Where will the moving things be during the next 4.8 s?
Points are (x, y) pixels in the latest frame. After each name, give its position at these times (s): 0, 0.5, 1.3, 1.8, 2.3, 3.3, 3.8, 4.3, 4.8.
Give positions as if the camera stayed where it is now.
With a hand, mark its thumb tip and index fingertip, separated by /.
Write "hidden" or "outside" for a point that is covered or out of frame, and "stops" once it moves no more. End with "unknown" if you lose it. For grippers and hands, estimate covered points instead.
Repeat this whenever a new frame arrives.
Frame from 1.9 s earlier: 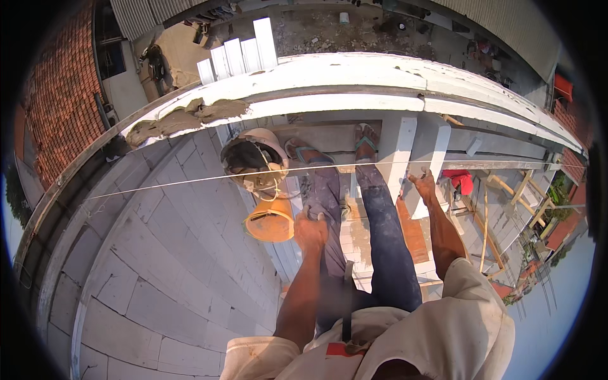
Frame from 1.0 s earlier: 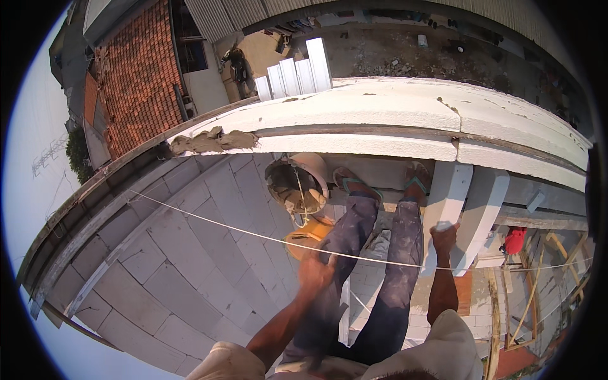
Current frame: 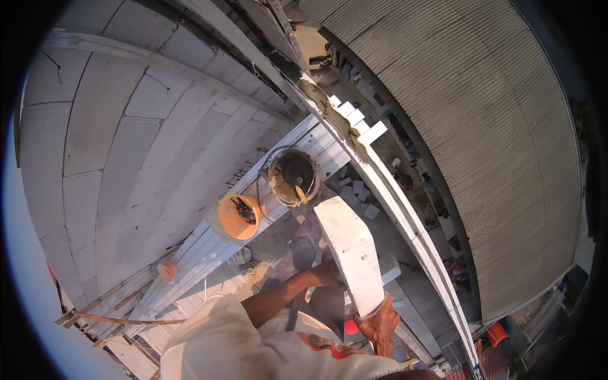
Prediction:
white concrete block: (353, 255) (424, 185) (380, 122) (364, 121) (348, 119) (312, 84) (303, 83) (296, 78) (324, 101)
left hand: (343, 288)/(354, 267) (389, 220)/(390, 193) (299, 64)/(289, 45) (316, 44)/(294, 29) (321, 43)/(296, 29) (331, 43)/(295, 28) (332, 41)/(302, 28) (319, 38)/(306, 34) (306, 195)/(297, 183)
right hand: (359, 315)/(383, 296) (427, 278)/(476, 219) (399, 150)/(406, 97) (376, 134)/(381, 85) (361, 134)/(369, 87) (315, 95)/(318, 72) (308, 81)/(312, 59) (297, 83)/(300, 55) (363, 162)/(376, 114)

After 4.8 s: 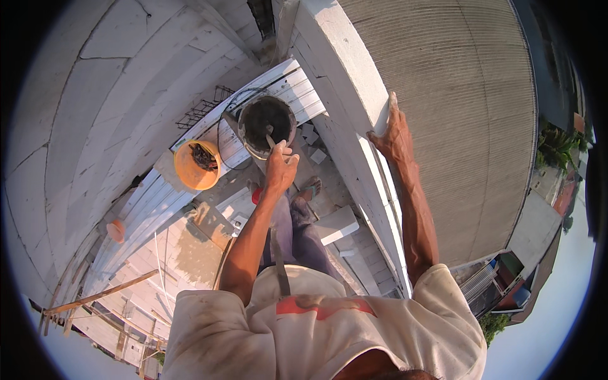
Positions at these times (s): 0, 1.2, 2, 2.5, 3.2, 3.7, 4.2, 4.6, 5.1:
white concrete block: (344, 65) (370, 102) (370, 102) (370, 102) (370, 102) hidden hidden hidden hidden
left hand: (296, 156)/(283, 141) (283, 225)/(268, 206) (297, 177)/(294, 169) (341, 178)/(338, 171) (377, 226)/(381, 212) (368, 212)/(365, 207) (363, 232)/(360, 225) (359, 242)/(359, 234) (378, 267)/(377, 263)
right hand: (367, 136)/(394, 95) (320, 263)/(328, 253) (305, 265)/(310, 260) (266, 246)/(266, 243) (284, 272)/(288, 275) (281, 281)/(281, 279) (268, 282)/(267, 280) (311, 310)/(315, 311) (313, 311)/(312, 308)

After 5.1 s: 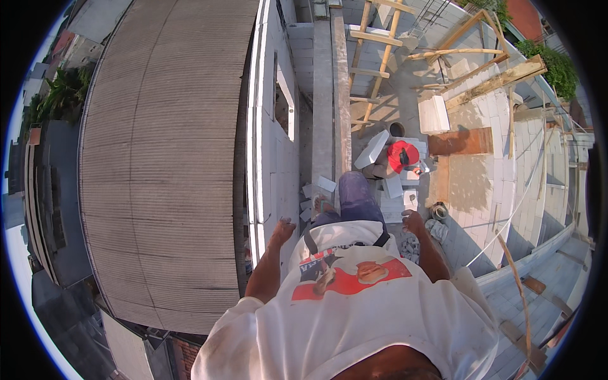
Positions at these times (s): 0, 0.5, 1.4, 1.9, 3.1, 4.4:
left hand: (294, 228)/(293, 223) (299, 175)/(298, 177) (311, 76)/(314, 84) (326, 40)/(322, 46) outside (325, 46)/(323, 56)
right hand: (401, 221)/(400, 215) (396, 201)/(395, 193) (385, 63)/(382, 62) (393, 61)/(391, 58) (321, 6)/(319, 6) (346, 3)/(347, 3)

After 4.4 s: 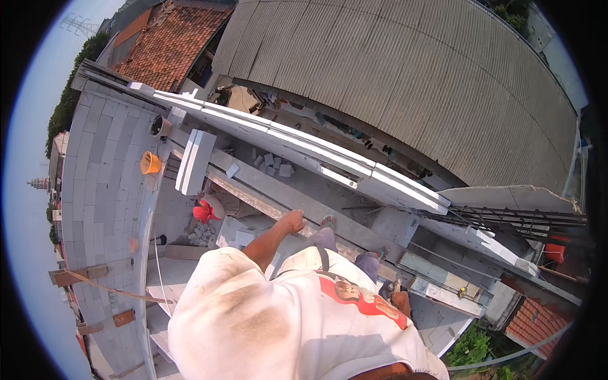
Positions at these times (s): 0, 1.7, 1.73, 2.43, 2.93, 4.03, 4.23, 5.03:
claw hammer with wooden handle: (396, 289) (302, 168) (302, 167) (258, 149) (231, 138) (168, 112) (148, 106) (141, 105)
left hand: (305, 222)/(301, 215) (253, 248)/(255, 253) (253, 248)/(254, 252) (190, 197)/(194, 198) (190, 215)/(193, 220) (160, 178)/(162, 180) (151, 172)/(154, 176) (135, 107)/(137, 106)
right hand: (389, 293)/(390, 295) (313, 172)/(312, 173) (312, 172)/(311, 173) (266, 154)/(268, 156) (246, 145)/(248, 146) (172, 118)/(177, 117) (153, 112)/(158, 111) (146, 114)/(149, 114)

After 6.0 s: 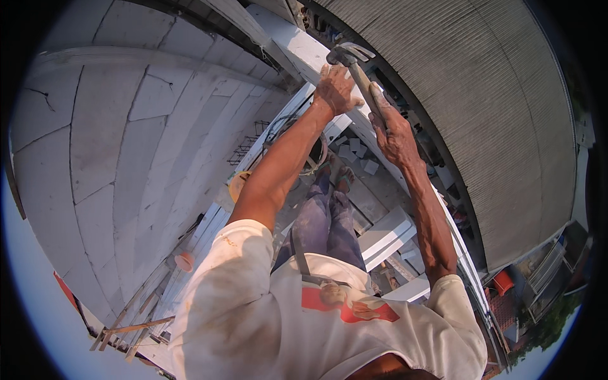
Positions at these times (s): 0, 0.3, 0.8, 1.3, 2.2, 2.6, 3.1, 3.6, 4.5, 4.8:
claw hammer with wooden handle: (364, 85) (305, 30) (298, 34) (327, 51) (394, 129) (394, 132) (370, 210) (371, 229) (389, 211) (392, 210)
left hand: (360, 101)/(358, 70) (363, 97)/(359, 66) (359, 99)/(353, 72) (349, 93)/(349, 70) (355, 90)/(359, 69) (357, 90)/(360, 69) (329, 151)/(319, 135) (313, 229)/(312, 229) (263, 193)/(261, 193) (261, 193)/(261, 194)
right hand: (372, 122)/(375, 89) (325, 64)/(314, 40) (319, 53)/(297, 33) (352, 91)/(340, 63) (404, 162)/(403, 136) (402, 165)/(403, 137) (363, 229)/(368, 227) (370, 246)/(377, 242) (380, 227)/(385, 223) (379, 226)/(385, 223)

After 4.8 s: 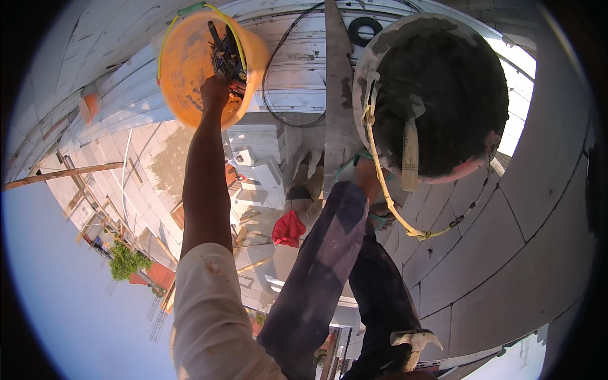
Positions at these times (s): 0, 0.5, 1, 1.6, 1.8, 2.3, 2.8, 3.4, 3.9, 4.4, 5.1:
claw hammer with wooden handle: (412, 357) (400, 361) outside outside outside (413, 371) hidden hidden (408, 369) outside hidden
small metal nails: hidden (206, 87) (240, 291) (215, 306) (200, 192) hidden hidden hidden (196, 99) (237, 371) hidden
left hand: (227, 82)/(227, 81) (194, 83)/(197, 86) (216, 280)/(227, 271) (212, 311)/(213, 289) (203, 197)/(199, 180) (221, 99)/(222, 91) (230, 87)/(232, 82) (232, 84)/(230, 80) (187, 107)/(190, 108) (226, 370)/(234, 362) unknown
right hand: (376, 353)/(387, 354) (374, 368)/(382, 367) outside outside outside (383, 376)/outside (389, 345)/(398, 356) (388, 347)/(396, 359) (384, 378)/outside outside unknown

